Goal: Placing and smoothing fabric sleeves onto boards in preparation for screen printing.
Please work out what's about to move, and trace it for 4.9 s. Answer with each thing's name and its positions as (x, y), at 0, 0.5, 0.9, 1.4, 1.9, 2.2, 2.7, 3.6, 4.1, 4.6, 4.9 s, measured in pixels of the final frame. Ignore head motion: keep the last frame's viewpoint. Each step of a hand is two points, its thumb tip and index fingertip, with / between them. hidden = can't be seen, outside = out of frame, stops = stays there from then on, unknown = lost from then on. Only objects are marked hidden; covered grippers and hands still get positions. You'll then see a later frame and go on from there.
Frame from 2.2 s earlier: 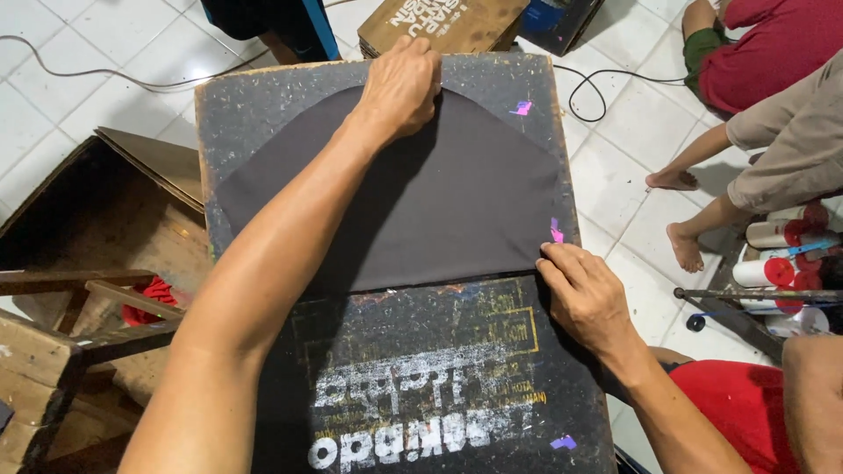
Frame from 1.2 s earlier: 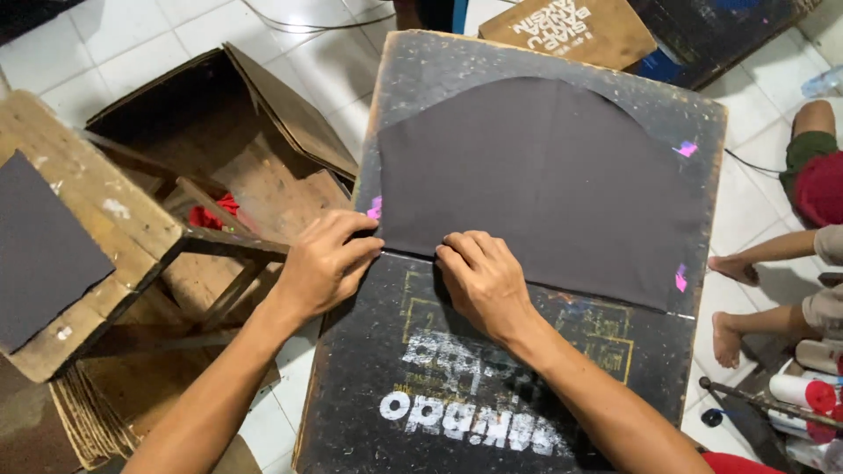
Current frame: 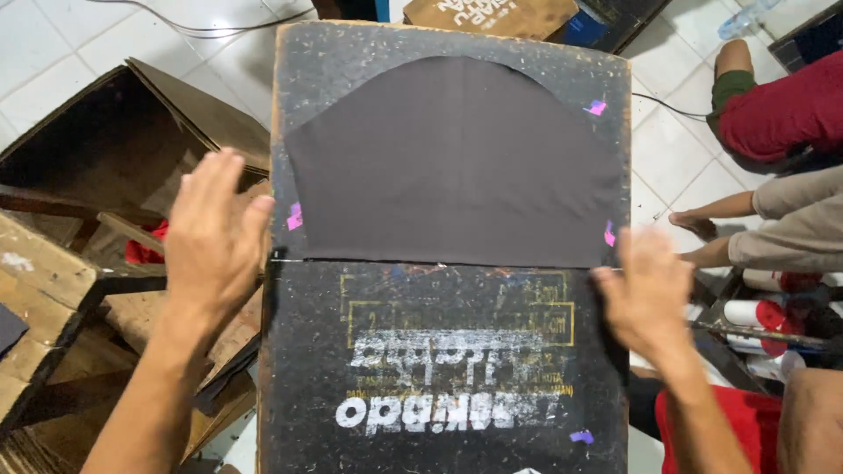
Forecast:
dark grey fabric sleeve: (8, 327) (8, 327) (8, 327) (8, 327) (8, 327) (8, 327) (8, 327) (8, 327) (8, 327) outside outside
left hand: (281, 194)/(256, 153) (431, 243)/(383, 167) (499, 219)/(451, 144) (492, 172)/(462, 105) (372, 251)/(329, 164) (383, 215)/(328, 140) (448, 135)/(413, 78) (415, 236)/(374, 178) outside outside outside
right hand: (590, 265)/(613, 226) (546, 238)/(565, 188) (454, 247)/(448, 187) (504, 216)/(507, 158) (433, 204)/(427, 136) (380, 317)/(358, 261) (444, 106)/(449, 52) (548, 247)/(571, 194) (389, 339)/(380, 290) outside outside

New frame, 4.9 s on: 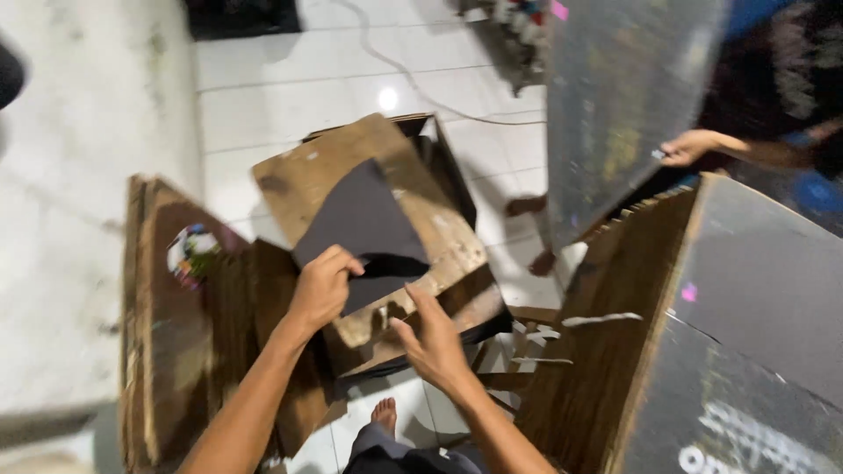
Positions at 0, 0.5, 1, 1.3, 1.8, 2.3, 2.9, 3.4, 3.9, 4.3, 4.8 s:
dark grey fabric sleeve: (365, 237) (370, 281) (371, 284) (376, 287) (375, 281) (375, 291) stops
left hand: (340, 270)/(359, 275) (357, 273)/(360, 268) (336, 250)/(334, 243) (348, 253)/(348, 254) stops
right hand: (394, 322)/(409, 288) (415, 285)/(410, 249) (430, 287)/(419, 257) (429, 286)/(416, 259) (421, 287)/(417, 264) (422, 292)/(418, 267) (422, 295)/(418, 261) (421, 295)/(421, 258) (421, 296)/(417, 260) (423, 295)/(419, 258) (423, 293)/(415, 268)

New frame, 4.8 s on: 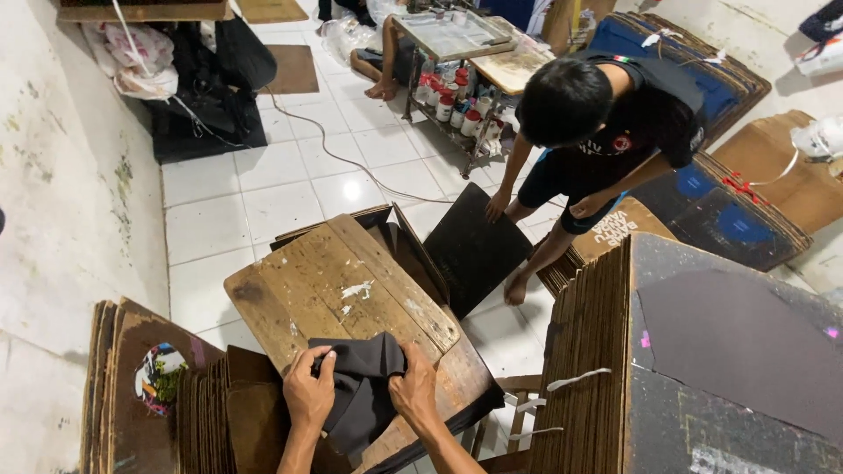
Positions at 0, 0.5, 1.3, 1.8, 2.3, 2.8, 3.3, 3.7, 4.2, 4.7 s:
dark grey fabric sleeve: (358, 384) (356, 383) (357, 384) (357, 385) (357, 385) outside outside outside outside outside
left hand: (330, 354)/(331, 351) (330, 354)/(330, 351) (330, 354)/(330, 353) (329, 354)/(330, 353) (295, 349)/(292, 344) unknown
right hand: (406, 378)/(395, 354) (405, 380)/(397, 347) (402, 380)/(397, 345) (403, 381)/(397, 350) (424, 399)/(410, 368) outside outside outside outside outside

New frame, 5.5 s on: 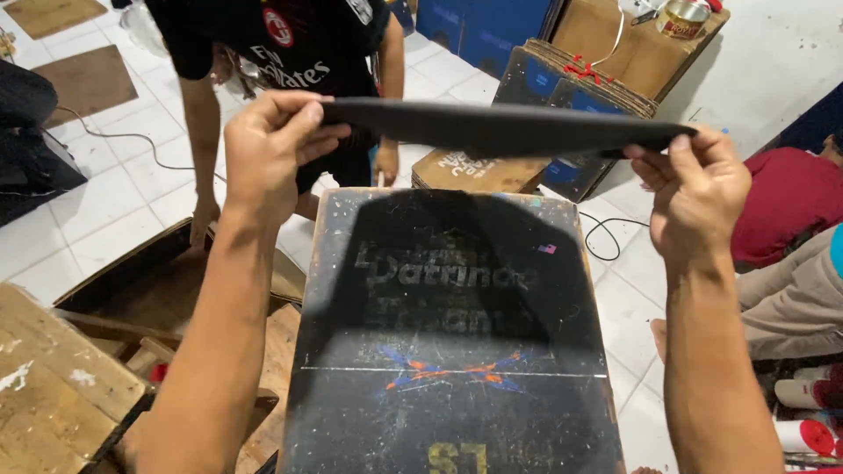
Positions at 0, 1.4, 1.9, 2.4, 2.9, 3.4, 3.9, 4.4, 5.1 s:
dark grey fabric sleeve: (501, 129) (452, 275) (452, 290) stops
left hand: (324, 114)/(325, 110) (341, 335)/(348, 320) (340, 354)/(348, 339) (351, 269)/(339, 250) (354, 275)/(344, 256) (338, 272)/(330, 272) (327, 278)/(322, 269) (337, 285)/(332, 270) (367, 363)/(370, 364)
right hand: (672, 138)/(672, 141) (563, 341)/(567, 318) (567, 361)/(569, 338) (567, 284)/(573, 262) (563, 285)/(571, 272) (577, 283)/(581, 288) (580, 282)/(582, 276) (561, 292)/(567, 288) (464, 368)/(459, 368)

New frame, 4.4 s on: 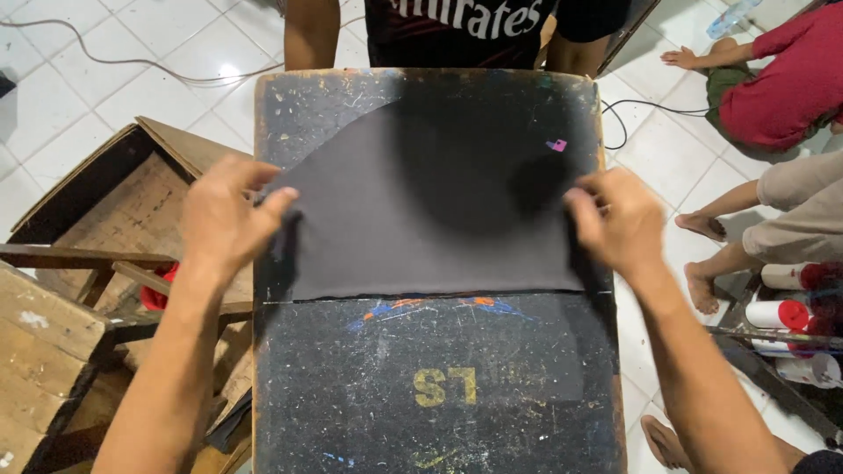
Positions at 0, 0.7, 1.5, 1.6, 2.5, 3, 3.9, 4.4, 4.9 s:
left hand: (294, 203)/(284, 185) (337, 293)/(341, 293) (293, 293)/(300, 294) (291, 295)/(295, 295) (293, 188)/(280, 182) (310, 199)/(293, 170) (365, 207)/(302, 164) (449, 293)/(434, 238) (504, 354)/(478, 285)
right hand: (566, 197)/(574, 192) (451, 291)/(444, 292) (381, 288)/(378, 294) (380, 288)/(380, 296) (265, 310)/(281, 234) (418, 234)/(427, 180) (522, 209)/(561, 161) (449, 292)/(452, 232) (562, 27)/outside

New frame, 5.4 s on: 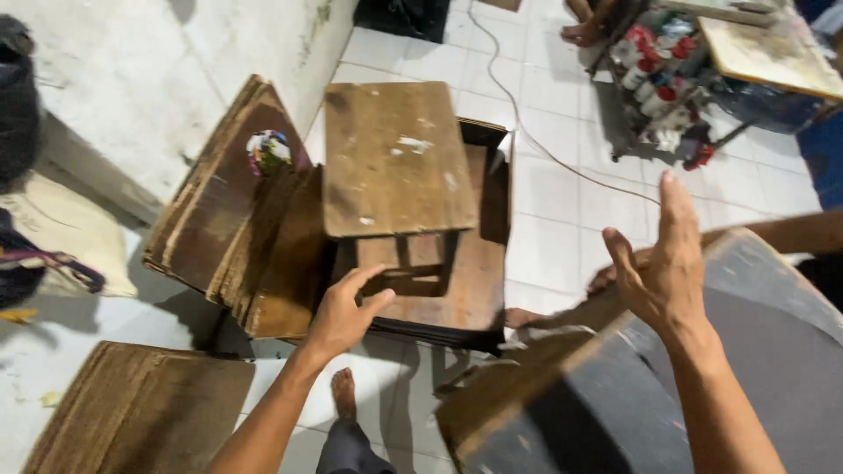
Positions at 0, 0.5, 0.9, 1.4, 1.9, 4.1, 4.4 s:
wooden stool: (398, 158) (397, 159) (382, 172) (333, 300) outside hidden hidden
left hand: (390, 295)/(386, 269) (346, 173)/(324, 170) (345, 174)/(332, 183) (254, 325)/(267, 311) outside (279, 278)/(260, 266) (277, 264)/(263, 248)
right hand: (612, 234)/(664, 181) (450, 148)/(481, 158) (428, 164)/(456, 185) (421, 312)/(421, 334) outside (437, 131)/(455, 123) (418, 224)/(430, 216)

